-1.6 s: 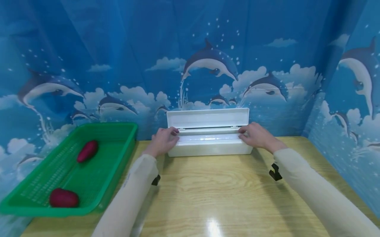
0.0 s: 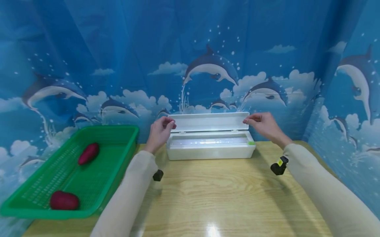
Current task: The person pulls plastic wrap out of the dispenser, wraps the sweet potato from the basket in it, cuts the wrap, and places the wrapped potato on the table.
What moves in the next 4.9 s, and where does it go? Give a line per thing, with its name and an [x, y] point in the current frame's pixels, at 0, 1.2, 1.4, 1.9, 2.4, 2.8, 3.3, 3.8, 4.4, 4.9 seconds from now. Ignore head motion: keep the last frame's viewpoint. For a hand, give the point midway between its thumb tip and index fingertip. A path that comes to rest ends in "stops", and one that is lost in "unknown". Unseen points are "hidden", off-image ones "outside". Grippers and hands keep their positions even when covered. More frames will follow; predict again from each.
clear plastic wrap sheet: [210, 131] [211, 127] [211, 126] [211, 124] [211, 121] [211, 119] [210, 115] [211, 115] [212, 130] [212, 146]
left hand: [173, 122] [172, 110] [172, 108] [171, 104] [169, 99] [168, 94] [167, 89] [166, 89] [163, 116] [165, 145]
right hand: [245, 120] [247, 107] [247, 105] [249, 100] [249, 95] [252, 90] [253, 85] [255, 85] [262, 110] [264, 142]

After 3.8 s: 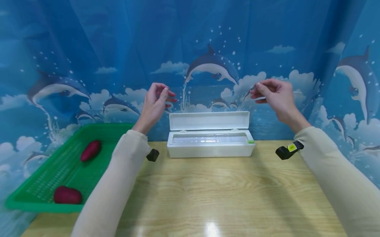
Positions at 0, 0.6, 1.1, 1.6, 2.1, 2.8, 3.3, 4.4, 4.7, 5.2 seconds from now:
clear plastic wrap sheet: [211, 114] [212, 128] [213, 144] [213, 160] [214, 168] [213, 172] stops
left hand: [168, 88] [166, 114] [167, 143] [172, 171] [182, 184] [183, 199] [182, 202] [175, 169] [172, 160] [163, 160]
right hand: [255, 85] [261, 109] [263, 140] [259, 169] [254, 179] [251, 194] [260, 186] [246, 187] stops

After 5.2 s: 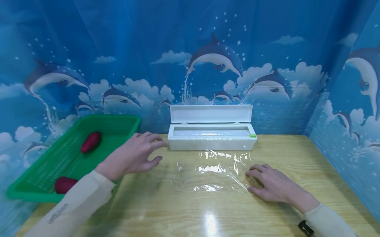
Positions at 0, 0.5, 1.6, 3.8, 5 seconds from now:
purple sweet potato: [66, 185] [66, 185] [66, 185] [83, 143] [120, 121]
left hand: [164, 154] [141, 153] [79, 175] [84, 155] [121, 136]

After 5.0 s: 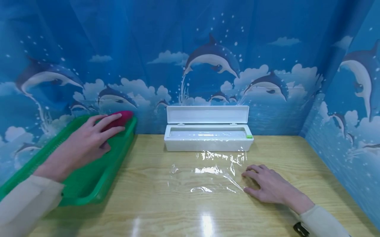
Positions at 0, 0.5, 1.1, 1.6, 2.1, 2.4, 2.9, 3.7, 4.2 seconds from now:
clear plastic wrap sheet: [208, 169] [208, 169] [208, 169] [208, 169] [208, 169] [208, 169] [208, 169] [210, 167] [212, 162]
purple sweet potato: [115, 121] [153, 123] [191, 140] [211, 168] stops
left hand: [116, 137] [152, 140] [190, 153] [208, 176] [206, 174] [201, 172] [176, 191] [172, 186] [175, 169]
right hand: [243, 182] [243, 182] [243, 182] [243, 182] [243, 182] [243, 182] [245, 182] [251, 191] [252, 172]

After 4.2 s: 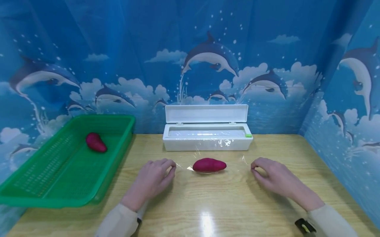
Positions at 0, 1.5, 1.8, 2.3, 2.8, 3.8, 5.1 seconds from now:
clear plastic wrap sheet: [211, 162] [211, 160] [212, 160] [211, 156] [208, 153] [209, 152] [195, 156]
purple sweet potato: [209, 165] [209, 164] [210, 165] [209, 160] [208, 156] [208, 155] [215, 154]
left hand: [174, 169] [207, 180] [207, 170] [205, 162] [203, 156] [201, 155] [209, 148]
right hand: [252, 172] [245, 160] [245, 160] [240, 157] [214, 160] [214, 154] [247, 140]

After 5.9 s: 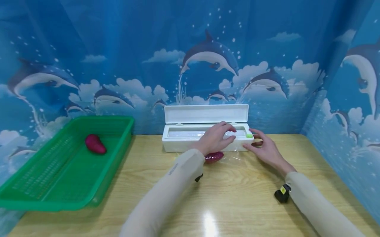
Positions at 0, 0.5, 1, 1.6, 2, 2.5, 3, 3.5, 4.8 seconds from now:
green slide cutter: [249, 136] [249, 136] [249, 136] [248, 136] [247, 136] [245, 135] [235, 136] [233, 137] hidden
left hand: [235, 135] [241, 133] [248, 136] [245, 136] [244, 136] [242, 136] [232, 137] [234, 136] [216, 137]

